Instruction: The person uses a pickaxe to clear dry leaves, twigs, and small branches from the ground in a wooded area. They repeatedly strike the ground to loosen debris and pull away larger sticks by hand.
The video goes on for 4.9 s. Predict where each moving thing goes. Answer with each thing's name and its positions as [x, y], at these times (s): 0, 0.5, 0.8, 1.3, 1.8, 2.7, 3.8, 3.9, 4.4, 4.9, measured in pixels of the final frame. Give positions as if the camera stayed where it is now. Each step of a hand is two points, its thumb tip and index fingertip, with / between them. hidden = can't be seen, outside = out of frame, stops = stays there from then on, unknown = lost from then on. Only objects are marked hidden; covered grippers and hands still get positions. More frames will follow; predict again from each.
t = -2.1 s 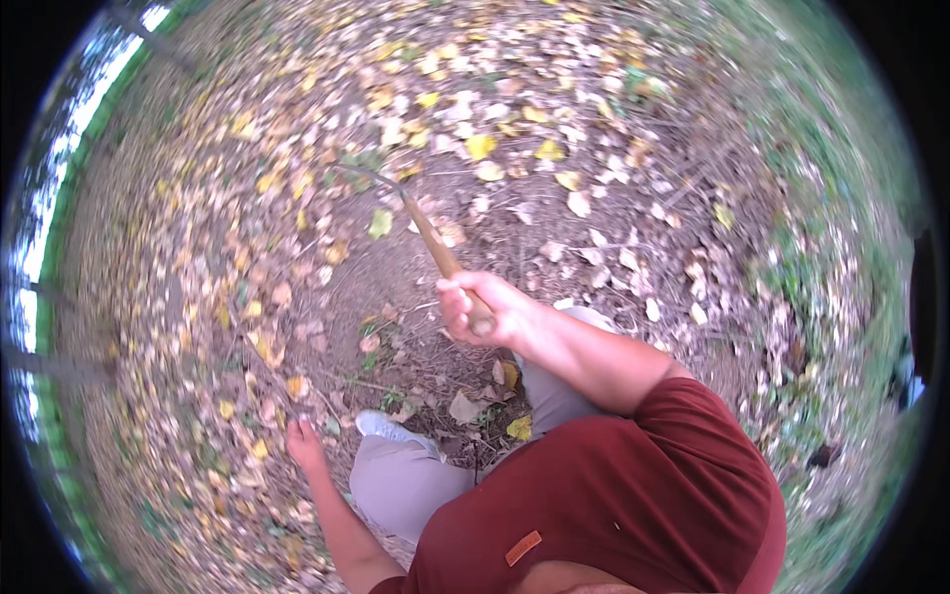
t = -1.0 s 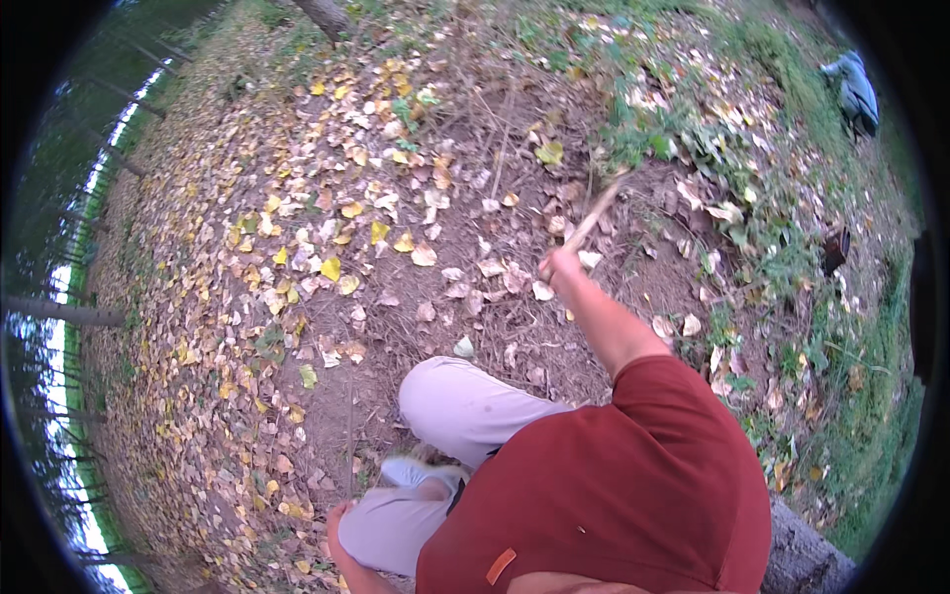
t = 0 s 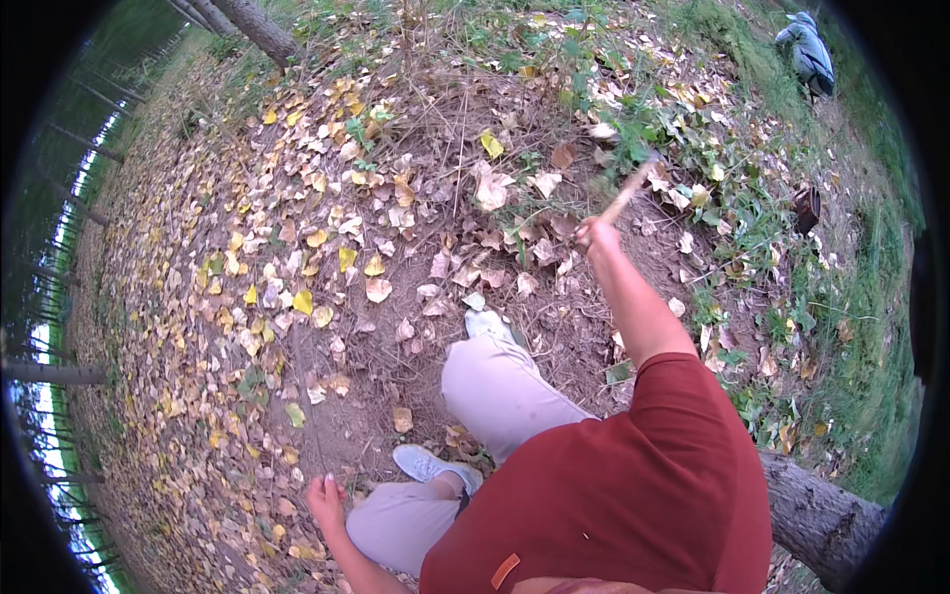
wooden-handled sickle: [623, 198] [494, 210] [493, 209] [565, 143] [398, 311] [386, 239] [600, 206] [596, 193] [352, 256] [495, 216]
thin grey wooden stick: [313, 423] [317, 392] [320, 383] [317, 407] [312, 394] [267, 310] [266, 320] [267, 323] [260, 329] [258, 340]
tangle of green vines and leaves: [631, 141] [527, 121] [476, 161] [491, 167] [410, 253] [379, 219] [391, 250] [391, 250] [290, 268] [279, 327]
left hand: [327, 476]/[332, 487] [325, 454]/[329, 461] [327, 450]/[331, 459] [327, 471]/[330, 475] [325, 457]/[330, 464] [319, 404]/[328, 403] [313, 384]/[325, 383] [313, 386]/[325, 384] [306, 378]/[317, 376] [307, 393]/[318, 389]
right hand: [586, 222]/[587, 221] [477, 264]/[481, 262] [497, 268]/[501, 268] [534, 166]/[529, 165] [441, 342]/[442, 338] [397, 290]/[405, 287] [572, 216]/[571, 219] [556, 201]/[555, 205] [365, 309]/[372, 309] [478, 246]/[483, 245]

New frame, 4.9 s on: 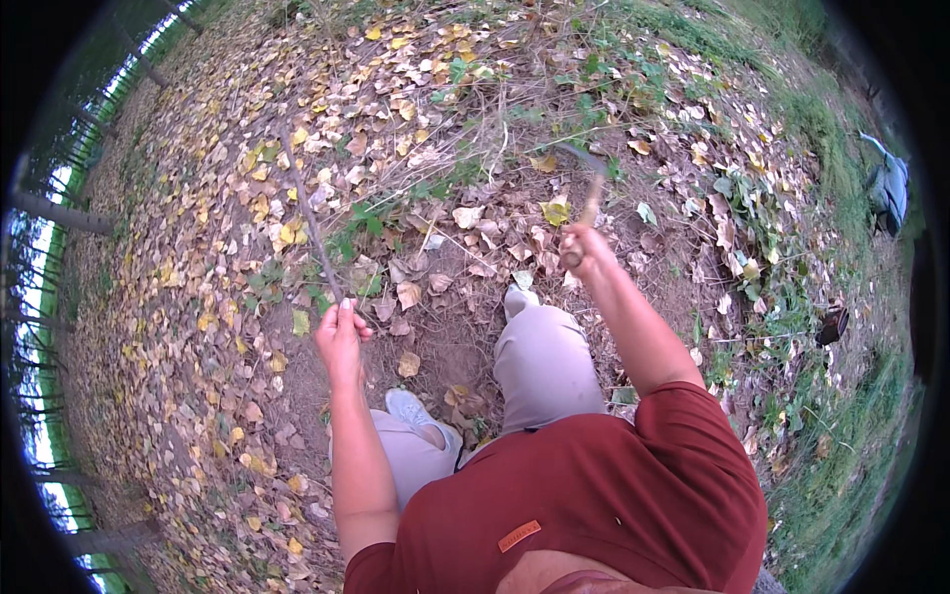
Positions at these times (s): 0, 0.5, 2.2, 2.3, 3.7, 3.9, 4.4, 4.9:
wooden-handled sickle: [589, 208] [583, 147] [418, 236] [422, 234] [469, 202] [461, 202] [432, 213] [411, 216]
thin grey wooden stick: [315, 230] [325, 212] [384, 247] [383, 250] hidden hidden hidden hidden
tangle of green vines and leaves: [364, 226] [364, 226] [364, 226] [364, 226] [364, 226] [364, 226] [364, 226] [234, 300]
left hand: [345, 301]/[356, 302] [350, 297]/[361, 298] [389, 314]/[388, 307] [388, 314]/[387, 308] [398, 296]/[394, 306] [430, 294]/[427, 300] [366, 293]/[367, 300] [289, 349]/[292, 348]
right hand: [563, 228]/[567, 229] [546, 149]/[547, 151] [403, 266]/[414, 274] [404, 263]/[415, 272] [452, 241]/[455, 252] [453, 237]/[461, 245] [445, 243]/[455, 248] [420, 247]/[438, 256]

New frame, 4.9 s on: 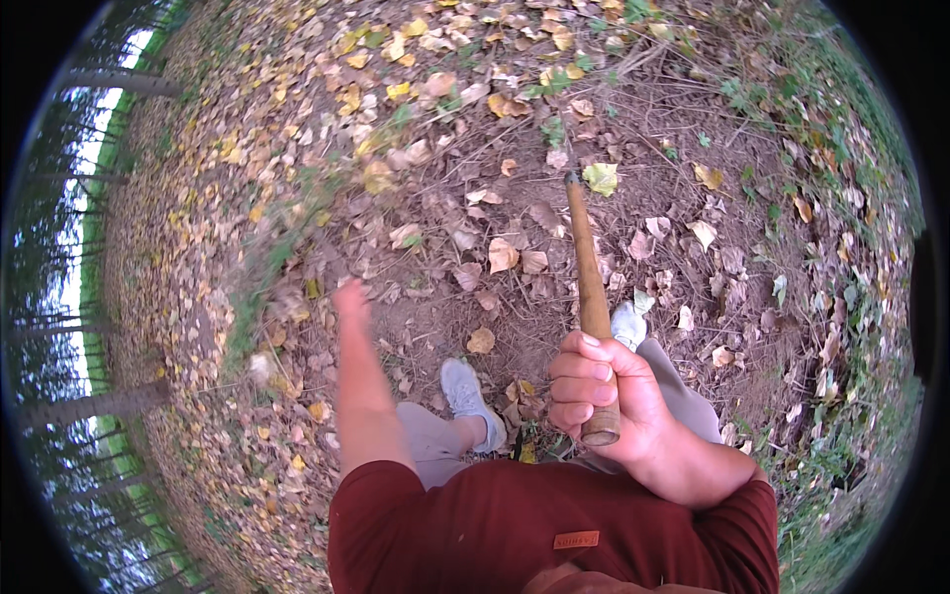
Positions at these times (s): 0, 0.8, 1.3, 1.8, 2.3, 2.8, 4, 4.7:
wooden-handled sickle: [588, 275] [533, 305] [507, 324] [520, 293] [591, 183] [452, 224] [284, 336] [373, 248]
thin grey wooden stick: hidden hidden [347, 236] [374, 310] [343, 371] [279, 351] [241, 341] [252, 293]
tangle of green vines and leaves: [275, 267] [243, 303] [264, 318] [264, 318] [264, 318] [264, 318] [216, 349] [216, 429]
left hand: [343, 288]/[346, 288] [293, 332]/[302, 336] [356, 299]/[364, 299] [380, 341]/[398, 327] [354, 394]/[368, 380] [297, 405]/[308, 381] [265, 415]/[276, 384] [301, 366]/[304, 345]
right hand: [587, 338]/[609, 368] [546, 359]/[557, 369] [510, 351]/[530, 364] [489, 304]/[498, 309] [546, 213]/[553, 214] [429, 282]/[431, 282] [315, 372]/[319, 365] [410, 292]/[422, 296]

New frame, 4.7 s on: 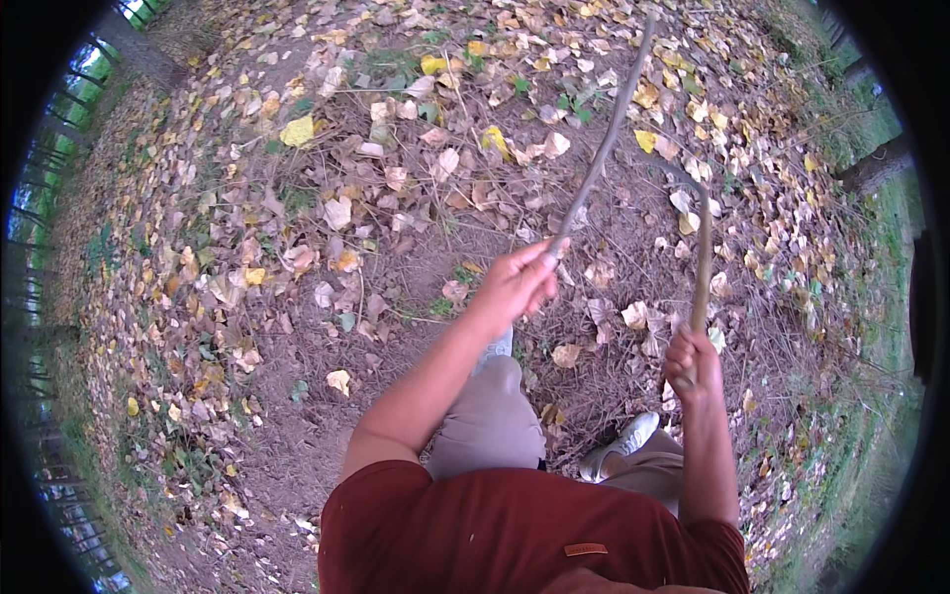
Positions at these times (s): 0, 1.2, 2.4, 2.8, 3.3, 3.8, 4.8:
wooden-handled sickle: [701, 275] [676, 347] [685, 430] [668, 392] [658, 264] [679, 230] [815, 289]
thin grey wooden stick: [601, 156] hidden [770, 321] [748, 317] [701, 196] [696, 177] [839, 240]
left hand: [553, 260]/[563, 243] [323, 349]/[321, 353] [701, 412]/[696, 385] [706, 380]/[699, 374] [680, 257]/[675, 257] [690, 237]/[683, 235] [808, 283]/[800, 273]
right hand: [689, 327]/[692, 339] [680, 412]/[678, 410] [634, 514]/[608, 497] [529, 494]/[527, 483] [638, 407]/[639, 404] [703, 341]/[701, 348] [829, 272]/[822, 267]

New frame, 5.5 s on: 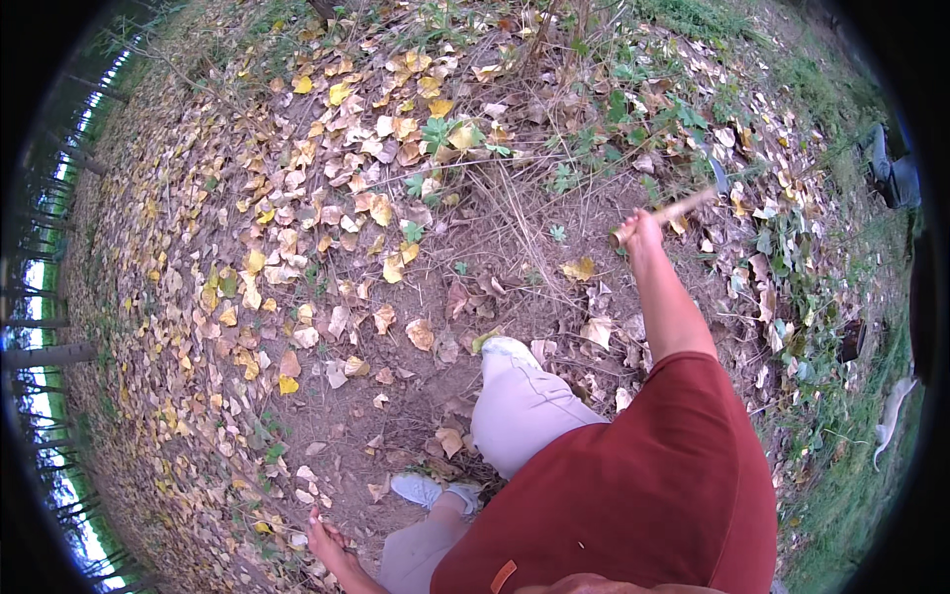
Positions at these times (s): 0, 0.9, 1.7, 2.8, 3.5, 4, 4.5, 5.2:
wooden-handled sickle: [680, 208] [607, 174] [517, 207] [444, 223] [651, 220] [548, 224] [468, 272] [637, 80]
thin grey wooden stick: [267, 483] [259, 483] [249, 479] [262, 473] [267, 474] [259, 464] [268, 449] [264, 504]
bunch of dry stalks and twigs: [512, 156] [512, 156] [522, 130] [465, 127] [443, 222] [443, 222] [379, 272] [354, 312]
left hand: [310, 520]/[315, 510] [311, 532]/[315, 524] [315, 524]/[318, 515] [318, 518]/[322, 511] [318, 517]/[320, 508] [321, 512]/[322, 501] [333, 508]/[333, 496] [297, 494]/[301, 481]
right hand: [636, 210]/[638, 214] [581, 183]/[579, 186] [486, 246]/[488, 250] [442, 267]/[450, 265] [606, 251]/[608, 252] [528, 265]/[531, 268] [509, 320]/[512, 312] [595, 153]/[606, 160]

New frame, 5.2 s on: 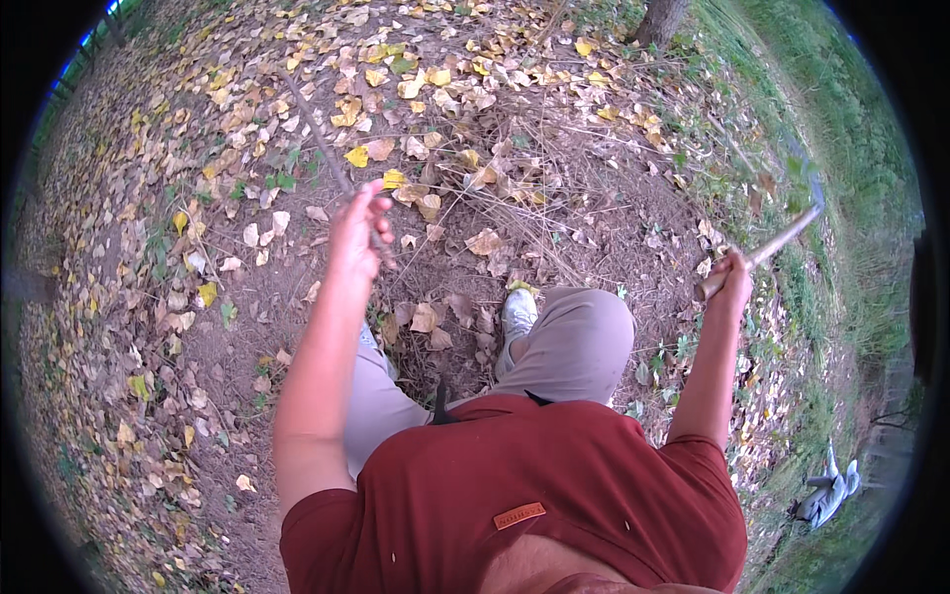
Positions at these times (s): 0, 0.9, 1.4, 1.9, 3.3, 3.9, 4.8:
wooden-handled sickle: [775, 244] [763, 173] [567, 190] [514, 213] [573, 198] [437, 195] [384, 183]
thin grey wooden stick: [330, 160] [363, 172] [479, 261] [449, 205] hidden [277, 179] [360, 154]
bunch of dry stalks and twigs: [527, 171] [527, 171] [507, 168] [455, 158] [152, 377] [174, 269] [174, 269]
left hand: [373, 187]/[384, 187] [398, 204]/[411, 209] [485, 306]/[483, 312] [469, 250]/[467, 259] [186, 399]/[191, 404] [273, 219]/[288, 210] [338, 208]/[361, 193]
right hand: [732, 249]/[732, 257] [734, 207]/[739, 217] [579, 231]/[587, 232] [528, 260]/[533, 260] [570, 194]/[567, 197] [421, 222]/[421, 224] [376, 218]/[377, 224]

